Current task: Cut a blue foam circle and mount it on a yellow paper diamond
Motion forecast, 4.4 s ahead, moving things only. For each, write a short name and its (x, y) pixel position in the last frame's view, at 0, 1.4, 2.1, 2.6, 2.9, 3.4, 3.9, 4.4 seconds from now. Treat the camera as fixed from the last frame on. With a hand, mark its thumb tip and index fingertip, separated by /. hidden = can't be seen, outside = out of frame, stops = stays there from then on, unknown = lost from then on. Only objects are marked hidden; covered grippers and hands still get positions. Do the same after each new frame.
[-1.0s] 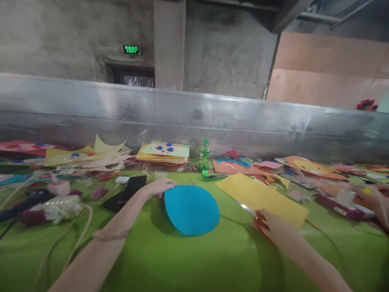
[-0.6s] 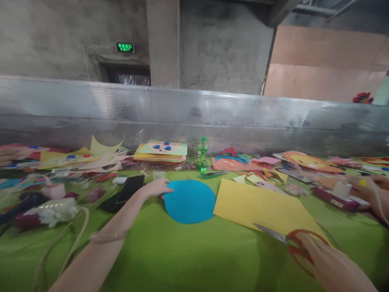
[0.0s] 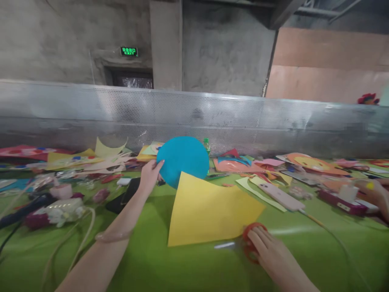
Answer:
blue foam circle: (183, 160) (174, 157) (176, 159) (177, 160) (177, 161) (180, 163) stops
large yellow paper sheet: (210, 211) (208, 211) (207, 215) (197, 211) (196, 209) (194, 213) (201, 208) (196, 214)
red-handled scissors: (244, 243) (244, 232) (247, 231) (233, 235) (228, 233) (239, 236) (243, 234) (252, 244)
left hand: (165, 163)/(162, 169) (157, 162)/(154, 168) (159, 163)/(156, 168) (160, 164)/(157, 169) (160, 163)/(157, 169) (162, 164)/(159, 169) stops
right hand: (258, 242)/(246, 239) (247, 237)/(241, 232) (244, 236)/(240, 229) (237, 244)/(225, 227) (236, 245)/(223, 232) (239, 245)/(234, 240) (238, 238)/(234, 232) (243, 250)/(235, 237)

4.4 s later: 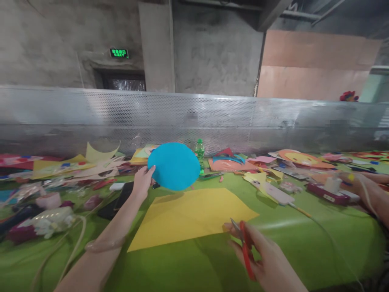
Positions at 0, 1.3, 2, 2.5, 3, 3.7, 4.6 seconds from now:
blue foam circle: (174, 166) (174, 168) (161, 161) (159, 159) (169, 161) (186, 194) (178, 168)
large yellow paper sheet: (190, 215) (187, 217) (193, 204) (186, 224) (227, 209) stops
red-handled scissors: (244, 240) (237, 235) (205, 187) (197, 204) (206, 182) (216, 174) (218, 172)
left hand: (156, 167)/(154, 174) (157, 168)/(155, 173) (146, 167)/(145, 171) (143, 167)/(143, 171) (153, 167)/(152, 171) (171, 175)/(172, 175) (164, 170)/(164, 169)
right hand: (235, 246)/(228, 234) (226, 237)/(225, 230) (205, 191)/(206, 191) (199, 210)/(200, 208) (203, 184)/(202, 182) (210, 172)/(211, 179) (213, 170)/(211, 172)

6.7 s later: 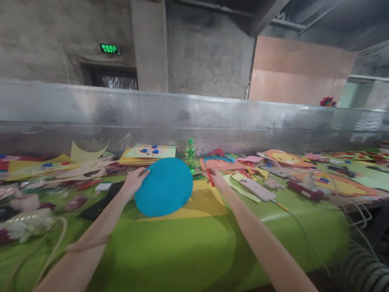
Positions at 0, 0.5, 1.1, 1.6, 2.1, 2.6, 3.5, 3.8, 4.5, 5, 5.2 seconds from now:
blue foam circle: (164, 187) (163, 200) (163, 199) (163, 200) (164, 199) (163, 200) (164, 201) (163, 202) (162, 203) stops
red-handled scissors: (209, 175) (205, 185) stops
left hand: (152, 170)/(152, 173) (158, 176)/(158, 180) (158, 176)/(158, 180) (158, 176)/(158, 181) stops
right hand: (202, 172)/(203, 174) (200, 186)/(202, 186) (199, 188)/(202, 188) (198, 188)/(201, 189) (198, 188)/(200, 189) (199, 188)/(200, 189) (199, 189)/(202, 190) stops

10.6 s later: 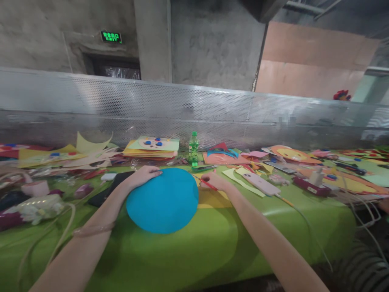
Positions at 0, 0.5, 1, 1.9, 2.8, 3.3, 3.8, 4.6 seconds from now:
blue foam circle: (163, 201) (162, 201) (163, 205) (163, 206) (163, 209) (163, 210) (162, 211) (162, 214)
left hand: (164, 172)/(165, 174) (163, 174)/(164, 175) (166, 175)/(165, 181) (167, 176)/(165, 180) (166, 178)/(166, 183) (167, 179)/(166, 183) (167, 179)/(165, 184) (168, 181)/(165, 187)

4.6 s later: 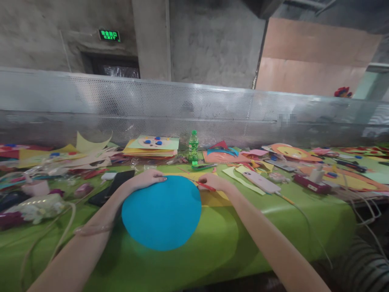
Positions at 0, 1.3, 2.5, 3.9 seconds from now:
blue foam circle: (162, 213) (162, 215) (172, 185) (172, 190)
red-handled scissors: (204, 186) (203, 187) (208, 175) (207, 172)
left hand: (168, 179)/(165, 185) (168, 181)/(168, 187) (160, 162)/(161, 163) (164, 166)/(165, 168)
right hand: (200, 189)/(206, 188) (200, 190)/(206, 190) (202, 176)/(205, 177) (200, 168)/(202, 176)

